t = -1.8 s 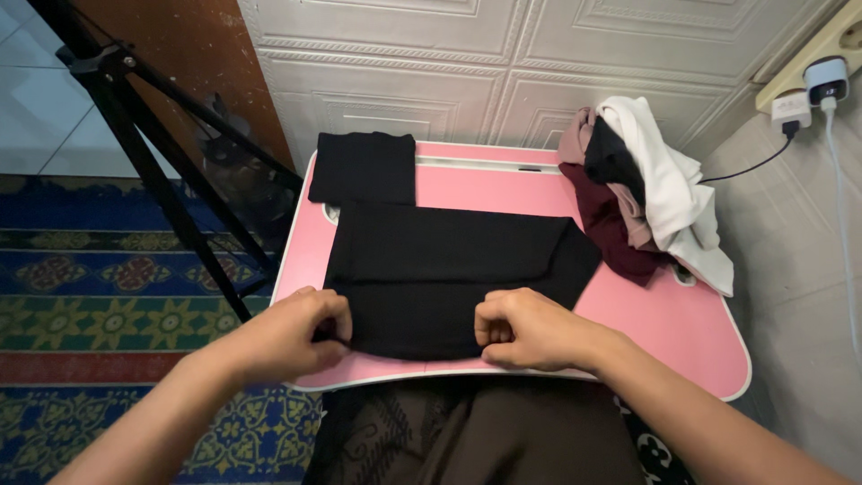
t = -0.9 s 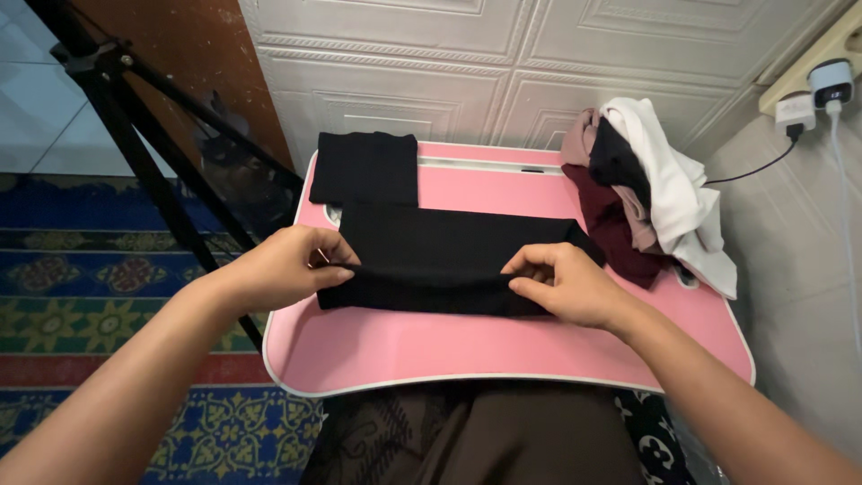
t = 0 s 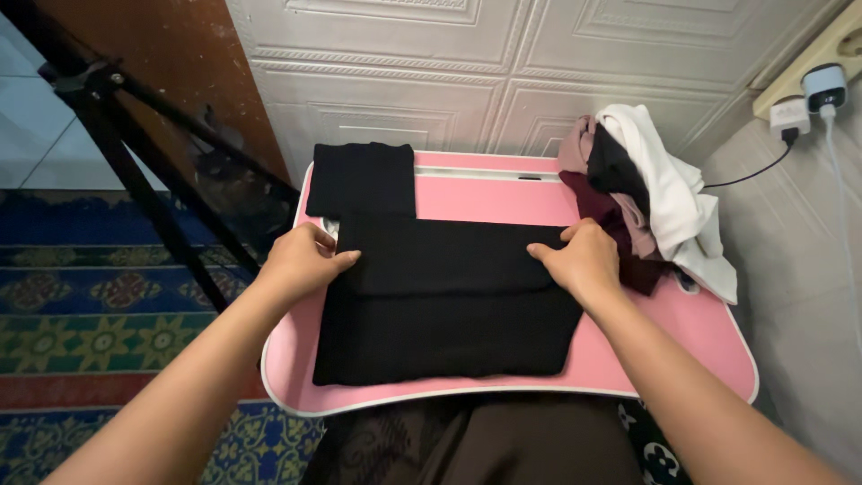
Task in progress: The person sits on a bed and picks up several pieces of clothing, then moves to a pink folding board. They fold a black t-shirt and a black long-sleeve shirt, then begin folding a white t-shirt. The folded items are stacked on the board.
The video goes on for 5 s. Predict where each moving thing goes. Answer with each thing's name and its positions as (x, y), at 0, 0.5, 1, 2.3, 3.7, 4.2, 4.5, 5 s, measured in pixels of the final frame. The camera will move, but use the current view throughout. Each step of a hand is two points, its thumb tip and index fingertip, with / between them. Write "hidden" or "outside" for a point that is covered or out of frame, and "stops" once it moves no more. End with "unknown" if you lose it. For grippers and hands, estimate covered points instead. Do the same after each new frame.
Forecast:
black shirt: (447, 299) (449, 299) (451, 296) (447, 277) (442, 248) (443, 246) (445, 243) (455, 243)
left hand: (356, 259)/(331, 250) (365, 246)/(336, 230) (365, 215)/(350, 223) (367, 222)/(346, 193) (358, 237)/(355, 229) (362, 229)/(346, 222) (365, 231)/(332, 212) (369, 234)/(327, 216)
right hand: (534, 250)/(570, 239) (538, 249)/(568, 225) (554, 220)/(564, 212) (519, 231)/(527, 215) (522, 260)/(521, 248) (520, 245)/(530, 241) (517, 248)/(539, 235) (463, 261)/(476, 205)

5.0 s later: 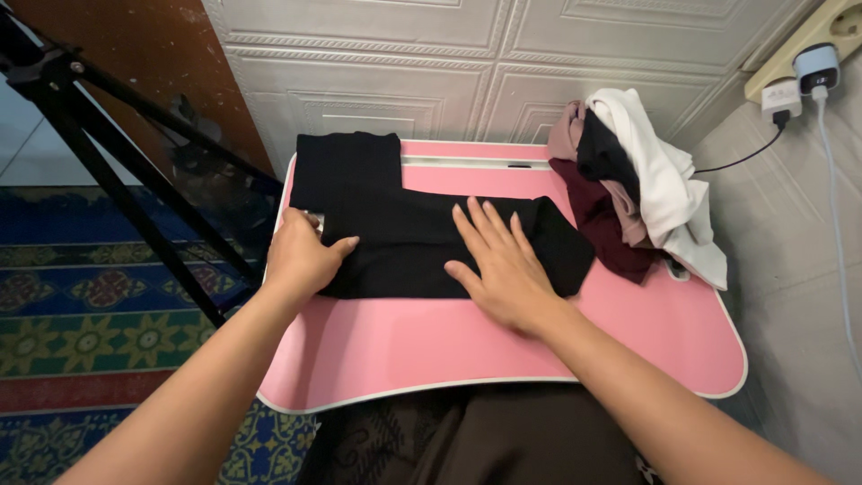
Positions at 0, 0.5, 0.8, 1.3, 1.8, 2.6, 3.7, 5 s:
black shirt: (442, 248) (434, 255) (427, 283) (415, 286) (411, 268) (396, 280) (386, 285) (440, 261)
left hand: (353, 243)/(308, 225) (340, 252)/(321, 259) (322, 283)/(296, 280) (351, 266)/(314, 226) (514, 255)/(491, 229) (434, 224)/(449, 230) (441, 280)/(435, 234) (508, 193)/(503, 215)
right hand: (450, 267)/(461, 209) (443, 286)/(450, 226) (433, 321)/(438, 254) (517, 251)/(526, 232) (542, 256)/(562, 254) (455, 261)/(447, 248) (453, 282)/(454, 243) (514, 221)/(497, 217)

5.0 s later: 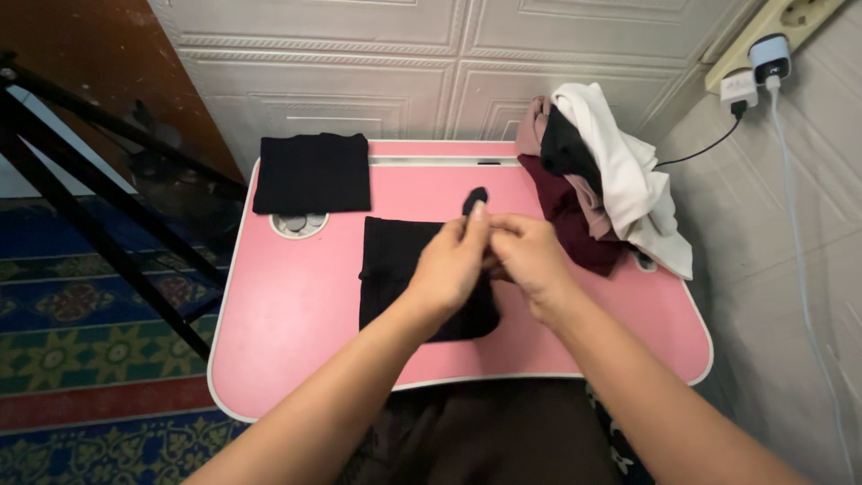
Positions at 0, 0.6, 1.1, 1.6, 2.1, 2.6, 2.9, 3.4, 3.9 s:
black shirt: (420, 276) (419, 288) (419, 286) (419, 288) (431, 311) (430, 305) (435, 288) (448, 260) (436, 274)
left hand: (483, 209)/(481, 230) (393, 253)/(384, 242) (404, 276)/(369, 255) (419, 289)/(381, 289) (433, 299)/(401, 267) (429, 287)/(432, 269) (406, 247)/(424, 258) (379, 230)/(414, 244) (390, 249)/(400, 257)
right hand: (492, 236)/(476, 231) (445, 253)/(434, 230) (411, 302)/(404, 251) (425, 298)/(407, 251) (451, 272)/(460, 221) (469, 253)/(445, 252) (464, 240)/(452, 235) (481, 219)/(466, 220) (472, 239)/(462, 238)

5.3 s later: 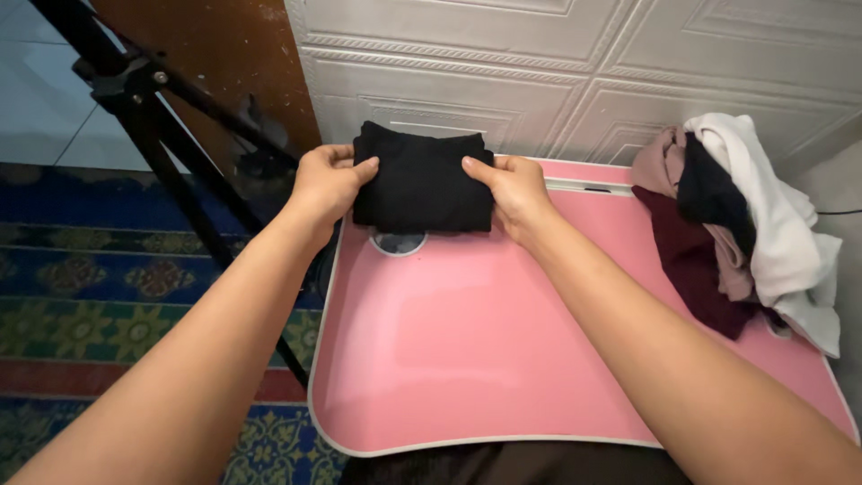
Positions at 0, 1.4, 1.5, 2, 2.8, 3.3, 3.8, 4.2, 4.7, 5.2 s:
black shirt: (422, 179) (411, 156) (412, 149) (399, 164) stops
white t-shirt: hidden hidden hidden hidden outside outside outside (768, 324) (561, 320) (582, 338)
left hand: (375, 161)/(361, 152) (357, 163)/(335, 142) (356, 161)/(334, 140) (401, 164)/(384, 149) (678, 193)/(660, 152) (680, 121)/(685, 163) (576, 145)/(625, 145) (468, 189)/(480, 209) (386, 226)/(382, 234) (378, 221)/(373, 238)
right hand: (467, 162)/(466, 170) (460, 163)/(477, 159) (467, 157)/(476, 154) (527, 187)/(523, 183) (739, 157)/(748, 153) (855, 89)/(818, 94) (690, 207)/(655, 232) (577, 225)/(580, 203) (536, 267)/(554, 231) (599, 208)/(615, 204)

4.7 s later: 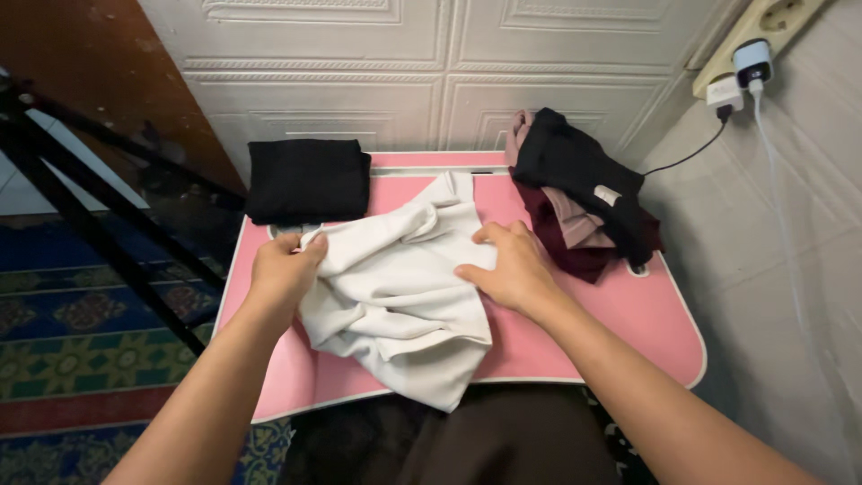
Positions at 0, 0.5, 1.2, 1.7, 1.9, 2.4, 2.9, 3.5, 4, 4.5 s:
white t-shirt: (404, 287) (398, 285) (404, 291) (405, 286) (385, 286) (407, 280) (407, 271) (403, 217) (453, 305) (454, 312)
left hand: (326, 239)/(326, 248) (315, 233)/(315, 250) (316, 232)/(312, 238) (300, 262)/(310, 269) (274, 253)/(280, 260) (305, 337)/(272, 310) (292, 316)/(289, 293) (263, 201)/(264, 201) (322, 314)/(317, 327) (384, 224)/(385, 237)
right hand: (463, 273)/(479, 240) (510, 217)/(526, 213) (528, 203)/(537, 191) (473, 267)/(518, 220) (502, 240)/(529, 202) (511, 244)/(524, 224) (492, 282)/(488, 224) (576, 169)/(573, 150) (557, 329)/(578, 331) (513, 232)/(510, 201)

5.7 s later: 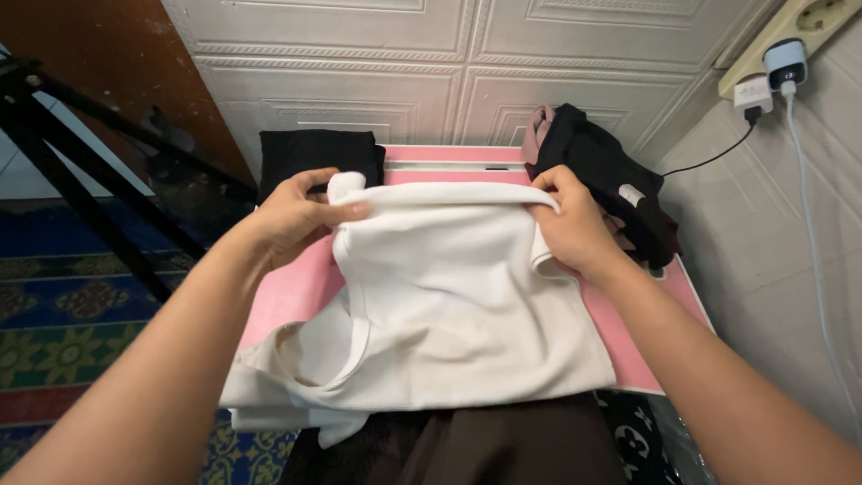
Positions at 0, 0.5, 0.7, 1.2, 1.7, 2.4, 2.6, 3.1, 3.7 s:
white t-shirt: (438, 303) (436, 295) (436, 285) (427, 289) (429, 293) (435, 136) (452, 68) (425, 206) (432, 256)
left hand: (359, 211)/(344, 179) (317, 182)/(304, 188) (304, 148)/(294, 159) (326, 205)/(301, 189) (349, 208)/(338, 214) (344, 36)/(355, 5) outside (272, 228)/(312, 206) (306, 284)/(279, 263)
right hand: (529, 198)/(532, 194) (540, 194)/(538, 193) (537, 189)/(539, 188) (513, 237)/(531, 189) (498, 262)/(506, 238) (582, 123)/(581, 94) (640, 73)/(632, 31) (583, 247)/(572, 235) (535, 308)/(559, 262)

